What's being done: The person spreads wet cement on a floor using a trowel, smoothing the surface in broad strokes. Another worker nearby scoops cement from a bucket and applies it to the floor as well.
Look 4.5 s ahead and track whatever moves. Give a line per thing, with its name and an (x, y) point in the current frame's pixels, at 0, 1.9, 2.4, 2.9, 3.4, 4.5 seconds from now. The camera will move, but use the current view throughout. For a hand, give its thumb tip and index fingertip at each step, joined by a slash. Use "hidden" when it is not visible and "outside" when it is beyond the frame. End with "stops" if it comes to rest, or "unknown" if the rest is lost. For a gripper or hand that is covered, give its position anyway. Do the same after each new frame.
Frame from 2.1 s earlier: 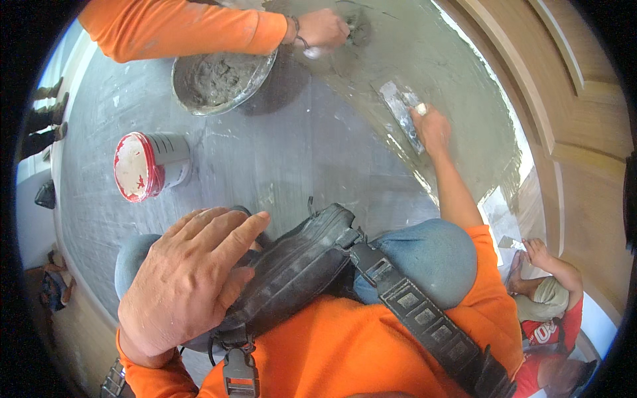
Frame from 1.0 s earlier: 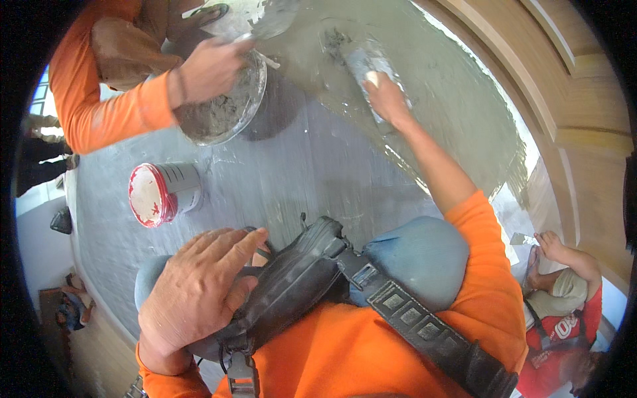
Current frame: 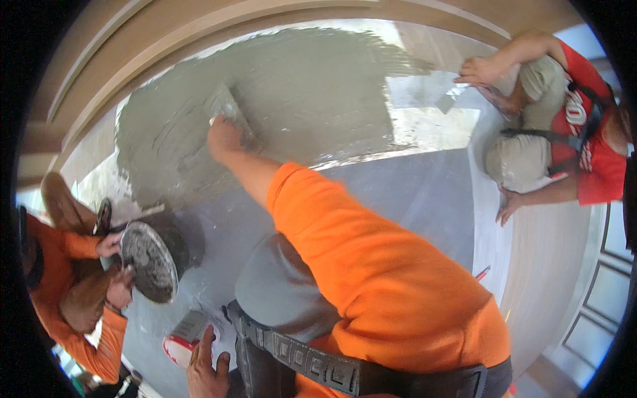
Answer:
rectangular steel trowel with white handle: (229, 115) (359, 89) (323, 106) (265, 119) (330, 117) (363, 127)
left hand: (223, 355)/(209, 330) (221, 333)/(207, 303) (220, 334)/(206, 306) (221, 336)/(208, 306) (222, 333)/(208, 306) (224, 327)/(210, 301)
right hand: (216, 127)/(220, 123) (357, 84)/(368, 84) (320, 109)/(332, 103) (251, 141)/(258, 125) (313, 124)/(327, 112) (355, 130)/(368, 121)

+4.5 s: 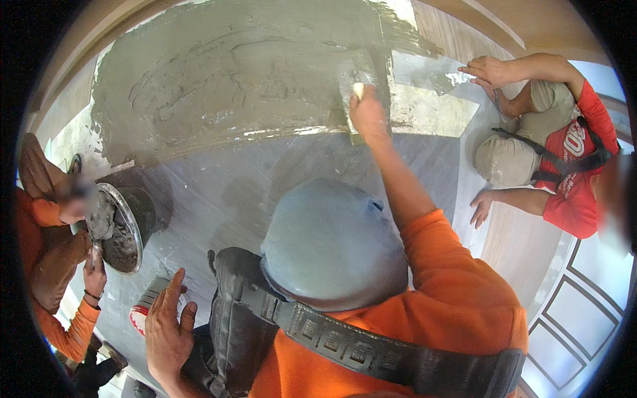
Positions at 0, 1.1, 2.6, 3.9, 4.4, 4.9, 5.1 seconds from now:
rectangular steel trowel with white handle: (359, 96) (343, 77) (356, 73) (421, 126) (337, 99) (360, 86) (375, 88)
right hand: (351, 97)/(366, 91) (344, 61)/(354, 60) (361, 73)/(374, 63) (430, 117)/(434, 115) (344, 88)/(344, 99) (372, 74)/(374, 83) (388, 76)/(385, 85)

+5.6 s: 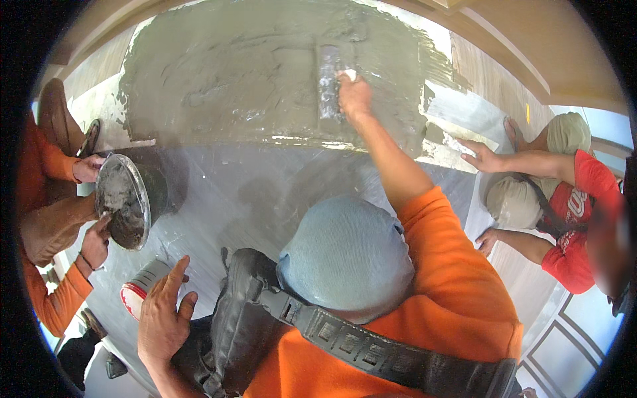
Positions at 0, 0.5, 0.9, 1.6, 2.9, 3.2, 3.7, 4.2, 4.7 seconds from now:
rectangular steel trowel with white handle: (335, 84) (349, 28) (369, 48) (378, 83) (397, 81) (386, 70) (376, 73) (401, 108) (404, 137)
left hand: (191, 298)/(181, 257) (192, 288)/(184, 248) (190, 288)/(180, 250) (189, 288)/(180, 250) (189, 291)/(179, 253) (191, 288)/(181, 251) (192, 273)/(187, 235) (189, 291)/(180, 250) (189, 291)/(178, 251)
right hand: (340, 72)/(344, 78) (337, 29)/(346, 26) (370, 40)/(381, 39) (391, 72)/(394, 82) (408, 72)/(412, 80) (398, 59)/(400, 67) (377, 66)/(389, 63) (414, 95)/(416, 103) (406, 129)/(418, 128)

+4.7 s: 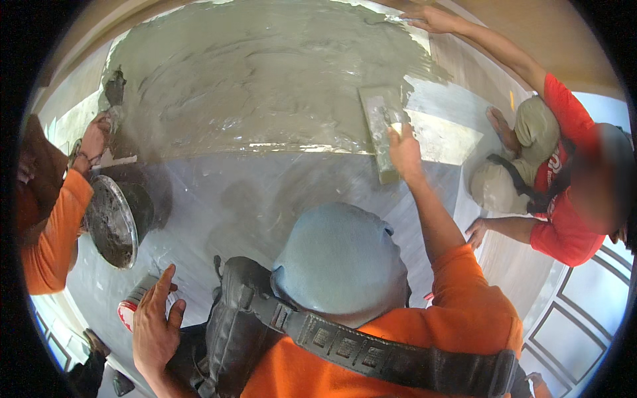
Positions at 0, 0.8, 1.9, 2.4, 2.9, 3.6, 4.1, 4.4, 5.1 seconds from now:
rectangular steel trowel with white handle: (386, 133) (355, 81) (379, 114) (318, 84) (341, 89) (373, 99) (267, 88) (328, 63) (264, 105)
right hand: (388, 125)/(400, 123) (355, 89)/(366, 81) (382, 110)/(394, 110) (322, 74)/(330, 77) (342, 86)/(356, 80) (383, 89)/(398, 91) (269, 81)/(287, 76) (331, 42)/(348, 40) (263, 95)/(272, 86)

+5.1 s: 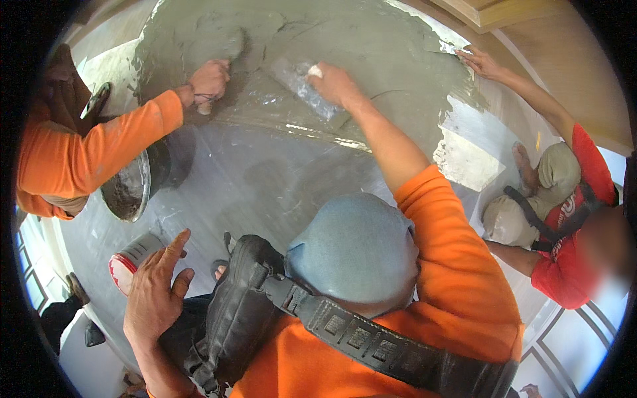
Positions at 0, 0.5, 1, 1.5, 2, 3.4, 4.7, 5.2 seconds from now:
rectangular steel trowel with white handle: (308, 90) (366, 105) (287, 119) (336, 97) (366, 110) (360, 108) (355, 116) (368, 70)
left hand: (188, 275)/(182, 232) (187, 282)/(177, 239) (191, 281)/(184, 238) (189, 280)/(181, 237) (188, 285)/(182, 240) (191, 289)/(183, 245) (191, 279)/(188, 233) (191, 286)/(185, 242)
right hand: (309, 79)/(319, 73) (372, 97)/(383, 86) (289, 117)/(290, 103) (350, 99)/(357, 90) (382, 99)/(378, 89) (369, 101)/(378, 95) (380, 129)/(382, 116) (371, 65)/(378, 62)

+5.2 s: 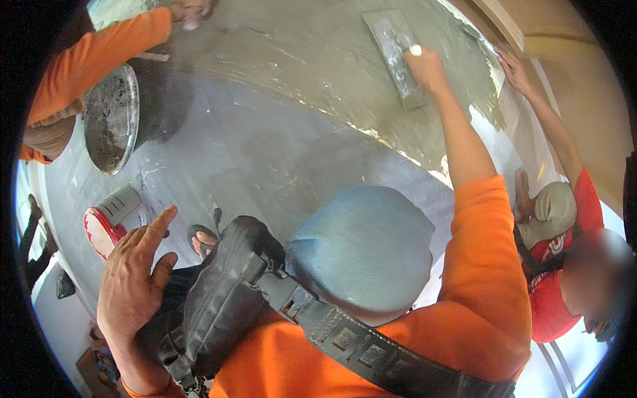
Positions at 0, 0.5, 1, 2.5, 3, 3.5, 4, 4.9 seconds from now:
rectangular steel trowel with white handle: (397, 58) (289, 62) (346, 39) (270, 51) (269, 41) (261, 50) (294, 58) (332, 71)
left hand: (168, 261)/(166, 210) (170, 257)/(167, 206) (166, 260)/(162, 208) (170, 279)/(157, 221) (170, 281)/(158, 223) (173, 276)/(165, 219) (174, 276)/(171, 218) (169, 256)/(166, 203)
right hand: (402, 54)/(409, 53) (295, 62)/(302, 57) (353, 35)/(361, 32) (267, 47)/(275, 36) (257, 29)/(268, 22) (257, 44)/(267, 35) (294, 58)/(304, 51) (340, 75)/(347, 66)

